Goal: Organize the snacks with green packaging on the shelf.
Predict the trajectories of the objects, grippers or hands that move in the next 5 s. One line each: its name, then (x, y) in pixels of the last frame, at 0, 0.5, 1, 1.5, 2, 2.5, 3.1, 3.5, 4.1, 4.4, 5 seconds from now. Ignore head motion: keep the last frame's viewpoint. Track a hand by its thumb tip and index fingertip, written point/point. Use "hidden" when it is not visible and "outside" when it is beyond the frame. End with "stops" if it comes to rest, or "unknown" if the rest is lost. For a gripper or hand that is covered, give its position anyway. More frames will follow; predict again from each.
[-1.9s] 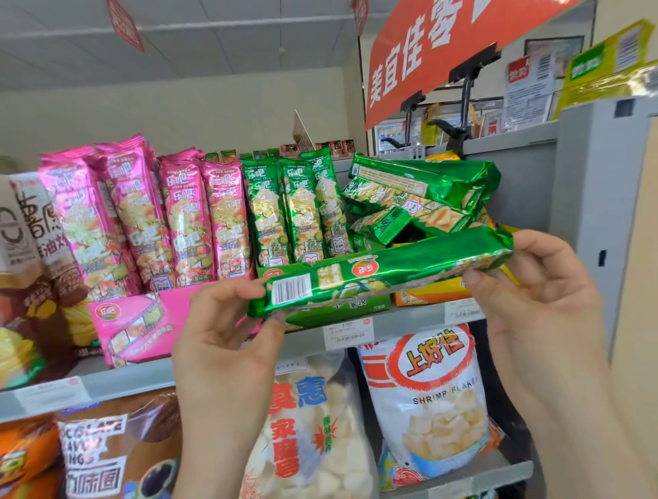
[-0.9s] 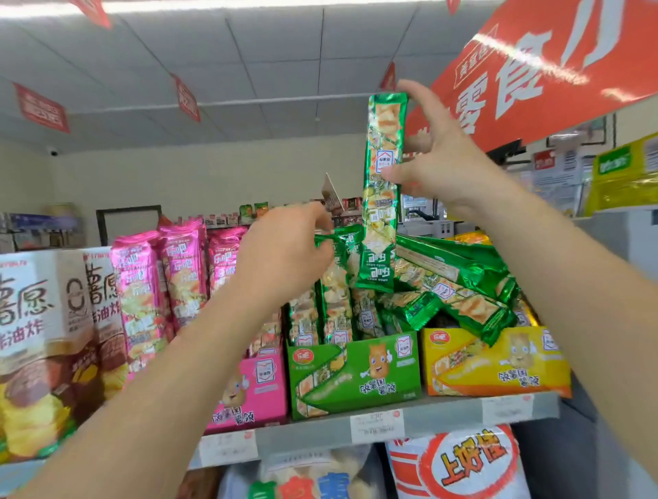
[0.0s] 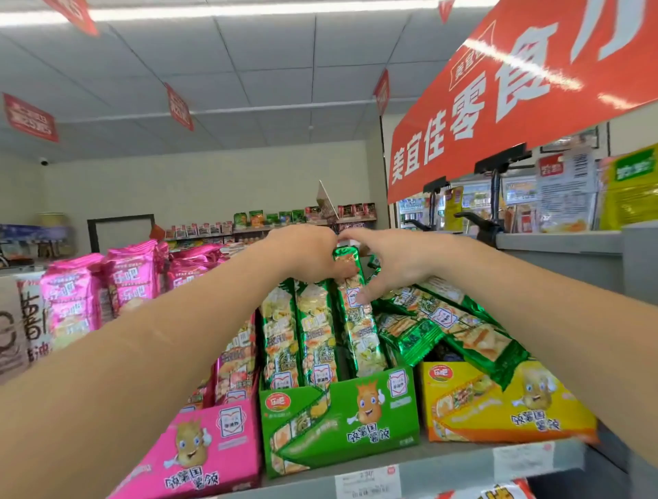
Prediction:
green snack pack: (359, 319) (379, 243) (370, 170) (351, 215) (360, 275) (362, 318) (362, 330) stops
green snack pack: (407, 335) (407, 335) (407, 335) (407, 335) (406, 340) (390, 311) (388, 281) (391, 288) (387, 287) (372, 266) (352, 280)
left hand: (359, 271)/(327, 253) (376, 196)/(357, 166) (316, 159)/(300, 137) (319, 156)/(326, 146) (342, 214)/(338, 202) (353, 263)/(349, 232) (359, 269)/(366, 227) (372, 299)/(365, 259) (380, 268)/(403, 226) (358, 234)/(358, 194) (386, 185)/(336, 194)
right hand: (354, 299)/(339, 229) (366, 198)/(369, 154) (418, 187)/(428, 189) (393, 282)/(388, 244) (414, 381)/(378, 331) (367, 252)/(367, 262) (374, 202)/(371, 209) (364, 301)/(365, 193) (386, 324)/(415, 253) (423, 333)/(423, 236) (401, 335)/(413, 252)

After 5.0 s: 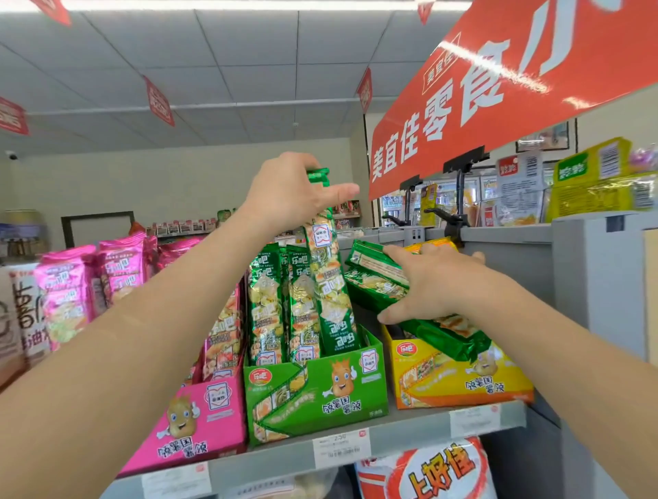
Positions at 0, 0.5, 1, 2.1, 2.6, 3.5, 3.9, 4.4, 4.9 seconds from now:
green snack pack: (329, 270) (345, 291) (326, 242) (341, 259) (346, 283) (333, 299) (335, 302) (323, 293) (323, 293)
green snack pack: (427, 314) (427, 314) (427, 314) (427, 314) (427, 314) (427, 314) (394, 318) (394, 259) (390, 237)
left hand: (358, 182)/(314, 191) (356, 248)/(331, 209) (318, 166)/(308, 162) (313, 277)/(316, 256) (325, 289)/(328, 259) (337, 268)/(330, 227) (337, 269)/(327, 227) (345, 280)/(373, 249) (334, 258)/(366, 270)
right hand: (373, 318)/(385, 245) (364, 304)/(372, 265) (341, 304)/(355, 276) (324, 226)/(328, 183) (354, 300)/(328, 216) (356, 299)/(360, 243) (419, 351)/(408, 307) (391, 245)/(411, 231) (409, 191)/(407, 160)

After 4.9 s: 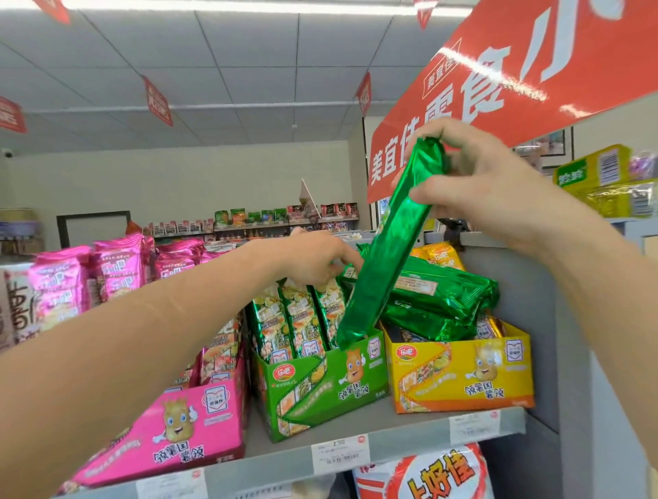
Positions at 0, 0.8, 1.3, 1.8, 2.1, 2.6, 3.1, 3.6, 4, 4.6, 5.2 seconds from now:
green snack pack: (393, 242) (364, 251) (349, 270) (343, 261) (340, 286) (350, 291) (343, 295) (357, 289) (345, 290) (356, 283) (360, 291)
green cardboard display box: (326, 384) (326, 388) (313, 392) (318, 388) (318, 388) (318, 388) (318, 388) (318, 388) (318, 388) (326, 392) (307, 396)
left hand: (333, 261)/(366, 273) (360, 345)/(339, 342) (330, 346)/(338, 350) (328, 293)/(337, 238) (327, 268)/(338, 249) (319, 282)/(326, 228) (313, 282)/(319, 227) (357, 259)/(360, 218) (354, 250)/(339, 213) (367, 350)/(347, 324) (308, 264)/(295, 246)
right hand: (410, 195)/(409, 164) (357, 205)/(349, 161) (343, 226)/(322, 201) (342, 206)/(324, 179) (340, 253)/(318, 226) (349, 278)/(330, 227) (324, 309)/(318, 218) (341, 306)/(346, 202) (347, 270)/(338, 234) (390, 324)/(377, 282) (351, 280)/(385, 268)

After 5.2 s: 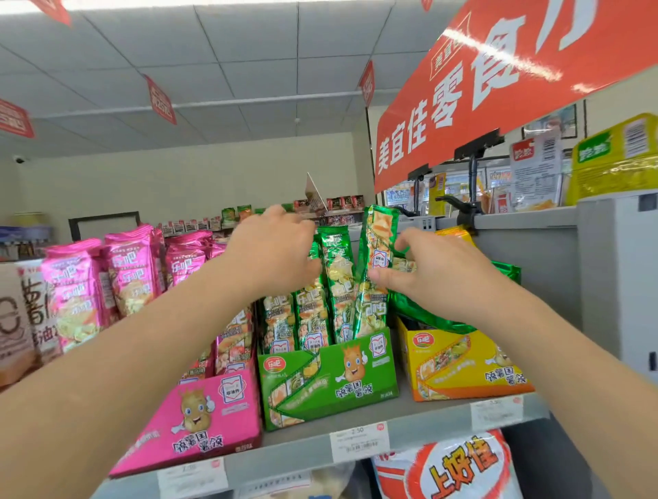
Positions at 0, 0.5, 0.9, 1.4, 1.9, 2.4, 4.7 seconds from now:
green snack pack: (375, 276) (369, 251) (369, 251) (369, 251) (369, 251) (369, 251) (377, 274)
green snack pack: (311, 303) (310, 281) (276, 198) (238, 252) (279, 379) (368, 483) (507, 191)
left hand: (319, 253)/(305, 235) (312, 224)/(314, 208) (216, 110)/(227, 77) (171, 149)/(175, 110) (301, 341)/(273, 263) (374, 484)/(379, 414) (391, 222)/(389, 193)
right hand: (364, 267)/(399, 254) (328, 305)/(340, 269) (328, 302)/(333, 240) (316, 363)/(296, 305) (304, 487)/(318, 407) outside/(380, 460) (546, 207)/(539, 181)

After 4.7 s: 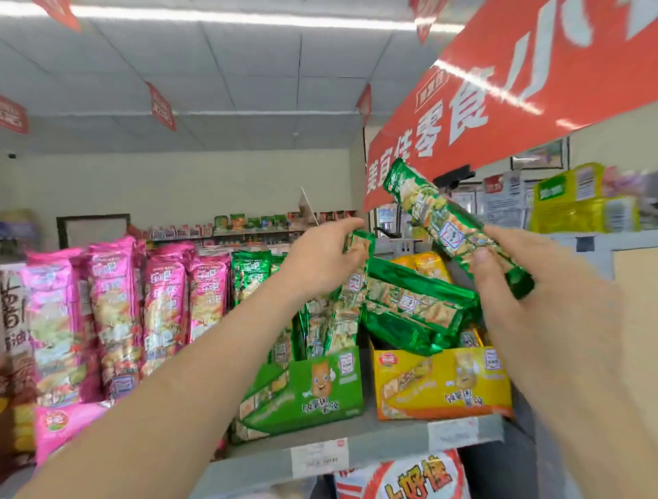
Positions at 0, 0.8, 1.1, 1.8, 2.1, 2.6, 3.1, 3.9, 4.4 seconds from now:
green snack pack: (351, 293) (360, 277) stops
green snack pack: (455, 228) (412, 282) (400, 297) stops
green snack pack: (278, 319) (278, 319) (275, 309) (279, 304) (272, 229) (266, 258) (319, 366) (293, 481) outside
left hand: (365, 245)/(365, 217) (315, 233)/(324, 221) (259, 254)/(270, 251) (290, 256)/(286, 248) (268, 154)/(262, 138) (230, 134)/(249, 138) (219, 333)/(234, 281) outside/(263, 469) outside/(220, 421)
right hand: (490, 244)/(488, 220) (334, 269)/(350, 218) (290, 315)/(291, 283) (258, 342)/(298, 293) (280, 312)/(303, 262) (270, 349)/(309, 272) (445, 429)/(454, 337) (298, 483)/(359, 400) outside/(257, 435)

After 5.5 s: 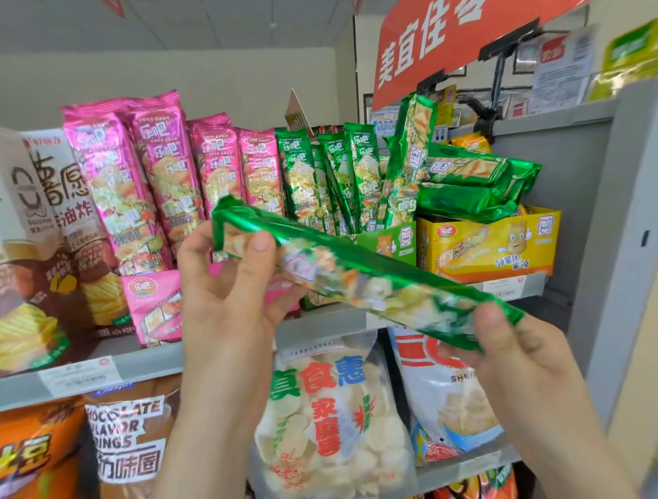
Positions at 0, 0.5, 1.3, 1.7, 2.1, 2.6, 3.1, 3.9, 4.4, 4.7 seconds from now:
green snack pack: (408, 165) (408, 165) (423, 155) (446, 98) stops
green snack pack: (365, 276) (478, 151) (476, 139) (486, 146) stops
green snack pack: (323, 190) (323, 190) (323, 190) (323, 190) (325, 197) (333, 81) (394, 4) (447, 106) (440, 146) (447, 151)
left hand: (270, 235)/(242, 219) (377, 61)/(378, 39) (413, 115)/(405, 90) (320, 132)/(306, 131) (321, 157)/(305, 139) (301, 5)/outside outside (443, 136)/(400, 73) (420, 189)/(394, 149) (432, 176)/(420, 151)
right hand: (487, 313)/(435, 288) (517, 225)/(554, 172) (483, 133)/(475, 128) (348, 188)/(342, 149) (350, 197)/(330, 169) (348, 193)/(342, 185) (408, 117)/(384, 104) (441, 193)/(416, 170) (447, 210)/(412, 193) (449, 207)/(433, 172)

